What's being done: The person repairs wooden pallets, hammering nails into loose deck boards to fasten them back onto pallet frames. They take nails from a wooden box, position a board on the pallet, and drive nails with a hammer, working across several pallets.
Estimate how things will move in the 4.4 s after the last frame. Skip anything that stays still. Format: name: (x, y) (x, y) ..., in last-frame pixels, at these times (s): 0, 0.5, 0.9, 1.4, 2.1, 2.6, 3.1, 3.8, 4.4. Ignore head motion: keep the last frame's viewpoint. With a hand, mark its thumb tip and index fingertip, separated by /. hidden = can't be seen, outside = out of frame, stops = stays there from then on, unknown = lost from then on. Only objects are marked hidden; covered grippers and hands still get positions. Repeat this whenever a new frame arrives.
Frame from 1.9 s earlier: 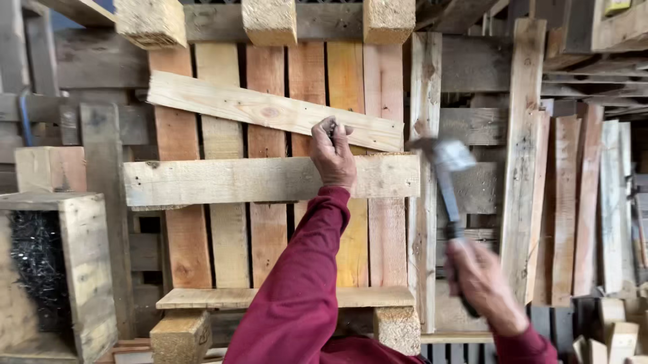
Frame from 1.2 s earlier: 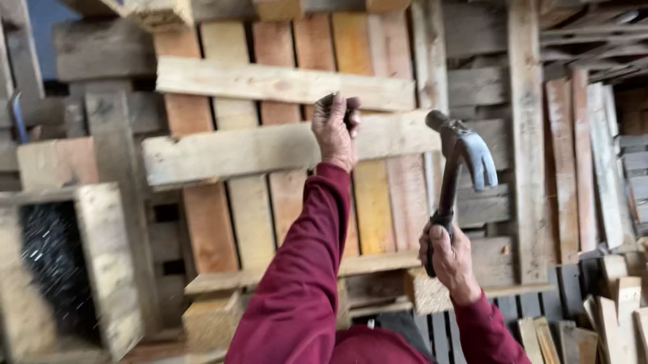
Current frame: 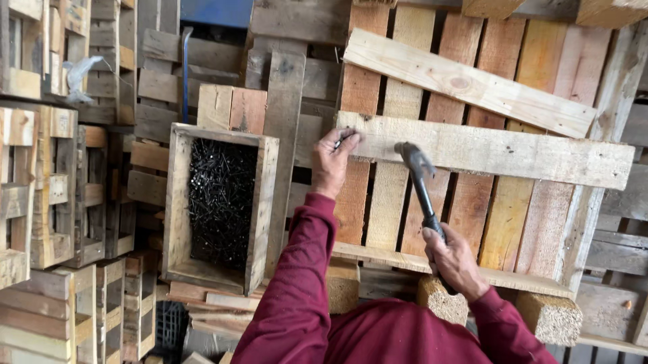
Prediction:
claw hammer with black handle: (425, 204) (418, 192) (425, 190) (443, 181) (454, 148) (436, 167) (418, 184) (447, 165) (438, 179)
handful of dark nails: (343, 136) (345, 147) (348, 140) (341, 117) (335, 126) (328, 125) (319, 123) (319, 121) (307, 127)
left hand: (359, 136)/(359, 131) (369, 149)/(370, 141) (365, 138)/(365, 140) (356, 104)/(352, 111) (351, 114)/(350, 114) (346, 118)/(346, 115) (322, 115)/(321, 114) (319, 115)/(310, 105) (320, 117)/(320, 125)
right hand: (427, 232)/(426, 238) (426, 225)/(424, 235) (433, 221)/(431, 231) (445, 208)/(437, 223) (462, 169)/(448, 195) (444, 187)/(433, 210) (428, 204)/(428, 215) (448, 214)/(442, 216) (436, 211)/(434, 219)

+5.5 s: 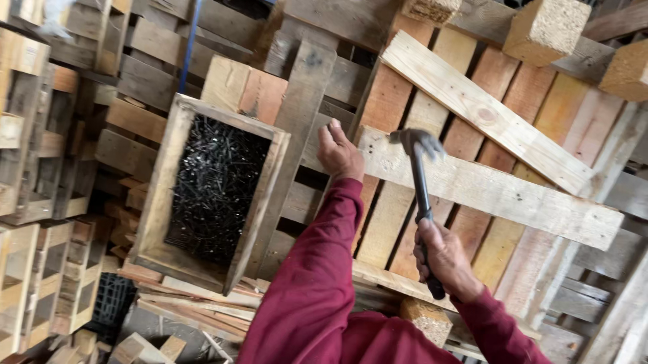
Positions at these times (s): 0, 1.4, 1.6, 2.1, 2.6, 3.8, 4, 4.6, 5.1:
claw hammer with black handle: (422, 197) (406, 187) (420, 199) (452, 221) (424, 220) (480, 182) (615, 275) (427, 226) (490, 266)
handful of dark nails: (331, 131) (333, 127) (327, 133) (338, 156) (344, 156) (325, 167) (325, 172) (341, 189) (452, 189)
left hand: (334, 118)/(336, 125) (337, 106)/(335, 117) (342, 114)/(341, 118) (350, 154)/(347, 148) (367, 157)/(369, 149) (326, 155)/(321, 150) (326, 157)/(327, 160) (338, 174)/(341, 176) (471, 197)/(465, 192)
right hand: (431, 213)/(419, 230) (411, 205)/(407, 223) (430, 236)/(417, 237) (441, 263)/(430, 259) (420, 255)/(413, 250) (476, 215)/(459, 235) (569, 264)/(531, 251) (425, 246)/(422, 251) (477, 286)/(465, 290)

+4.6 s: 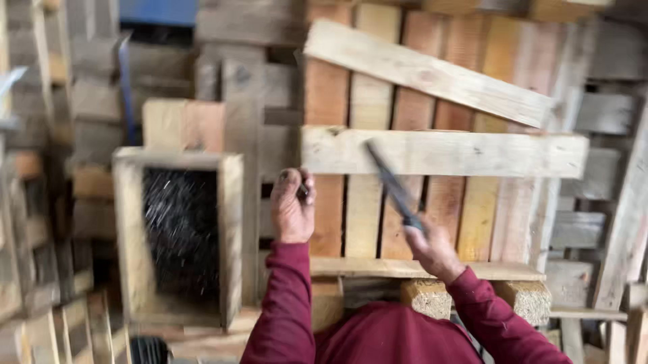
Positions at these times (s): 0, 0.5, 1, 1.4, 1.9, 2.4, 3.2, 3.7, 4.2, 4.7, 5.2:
claw hammer with black handle: (401, 200) (474, 221) (474, 216) (477, 208) (481, 216) (466, 202) (485, 218) outside outside (474, 205) (490, 204)
pale wooden plank: (415, 269) (415, 269) (415, 269) (415, 269) (415, 269) (415, 269) (415, 269) (415, 269) (415, 269) (415, 269) (406, 258)
handful of dark nails: (301, 190) (408, 158) (417, 146) (400, 129) (399, 124) (398, 124) (399, 149) (368, 122) (367, 127) (355, 151) hidden
left hand: (292, 176)/(298, 177) (428, 160)/(423, 156) (440, 157)/(437, 149) (409, 124)/(411, 119) (400, 120)/(405, 115) (414, 111)/(410, 122) (423, 154)/(421, 150) (371, 119)/(367, 107) (373, 118)/(372, 116) (345, 137)/(346, 130) (364, 255)/(354, 241)
right hand: (403, 220)/(404, 225) (466, 244)/(458, 251) (477, 246)/(466, 245) (483, 234)/(475, 243) (487, 234)/(480, 246) (469, 224)/(460, 235) (481, 241)/(473, 244) (637, 289)/(594, 276) outside/(643, 271) (483, 230)/(477, 231) (523, 220)/(539, 212)

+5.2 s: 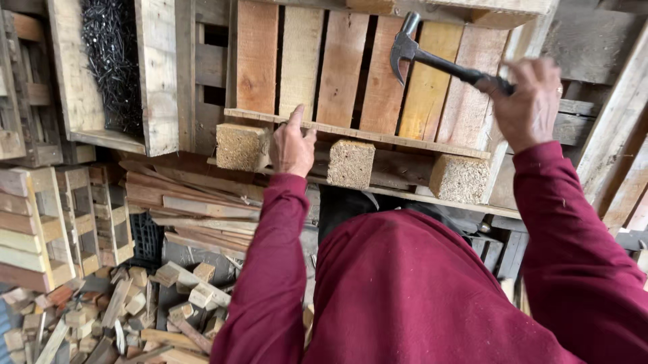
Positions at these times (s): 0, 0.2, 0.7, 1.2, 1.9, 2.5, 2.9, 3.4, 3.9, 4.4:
claw hammer with black handle: (451, 68) (472, 66) stops
pale wooden plank: (354, 133) (357, 135) (359, 144) (351, 190) (338, 167) (376, 153) stops
handful of dark nails: hidden hidden hidden hidden hidden (251, 174) (169, 158) (143, 150) (111, 81) (126, 100)
left hand: (311, 126)/(302, 109) (296, 120)/(294, 119) (290, 135)/(289, 120) (342, 214)/(338, 168) (393, 198)/(394, 157) (233, 155)/(232, 155) (152, 152)/(155, 147) (122, 145)/(130, 141) (84, 66)/(104, 72) (80, 94)/(96, 88)
right hand: (482, 84)/(504, 76) (485, 108)/(494, 119) (507, 179)/(515, 171) (488, 213)/(489, 212) (472, 202)/(477, 191) (319, 171)/(311, 161) (138, 117)/(131, 108) (161, 115)/(154, 116) (118, 78)/(119, 69) (120, 53)/(115, 46)

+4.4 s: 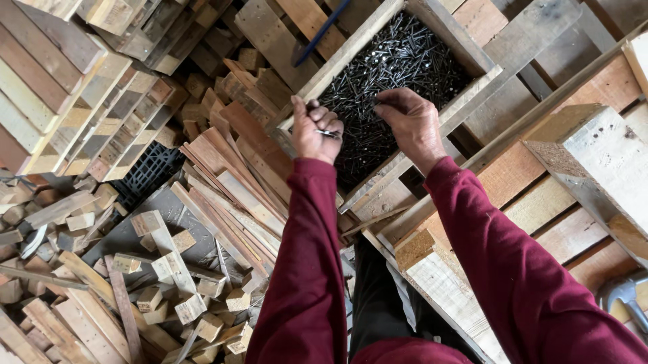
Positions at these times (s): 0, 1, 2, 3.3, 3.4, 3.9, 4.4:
claw hammer with black handle: (636, 315) (636, 315) (636, 315) (594, 324) (605, 346) outside outside
handful of dark nails: (327, 131) (344, 134) (342, 117) outside outside outside outside
left hand: (289, 94)/(313, 104) (330, 114)/(343, 119) (337, 80)/(357, 69) outside outside outside outside
right hand: (375, 107)/(375, 97) (361, 133)/(356, 123) (412, 205)/(407, 194) (588, 351)/(597, 335) outside outside outside

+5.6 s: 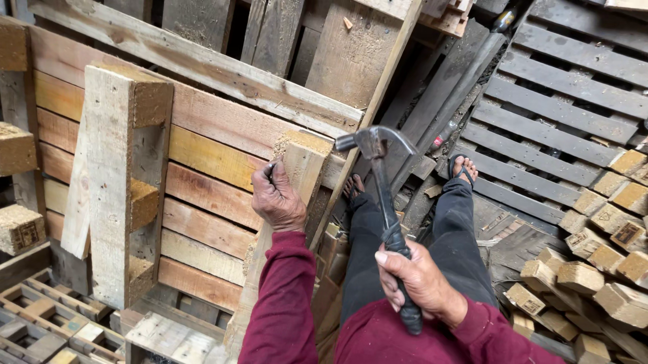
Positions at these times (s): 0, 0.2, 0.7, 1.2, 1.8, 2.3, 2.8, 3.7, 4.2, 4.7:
claw hammer with black handle: (388, 212) (372, 208) (368, 202) (351, 215) (425, 289) (515, 212) (479, 170) (373, 189) (364, 182) (353, 195)
handful of dark nails: (271, 174) (272, 171) (291, 156) (307, 141) (266, 140) (260, 139) (256, 143) (259, 140) (266, 171) (296, 152)
left hand: (279, 163)/(277, 165) (280, 160)/(278, 163) (313, 147)/(310, 142) (329, 137)/(327, 127) (263, 134)/(268, 131) (260, 132)/(261, 130) (251, 132)/(259, 132) (257, 130)/(262, 133) (271, 160)/(279, 158) (306, 145)/(302, 139)
right hand: (381, 255)/(386, 265) (376, 249)/(383, 254) (399, 222)/(408, 227) (392, 223)/(401, 224) (440, 235)/(429, 238) (493, 199)/(478, 196) (484, 168)/(469, 177) (423, 194)/(426, 192) (404, 188)/(409, 193) (399, 204)/(405, 210)

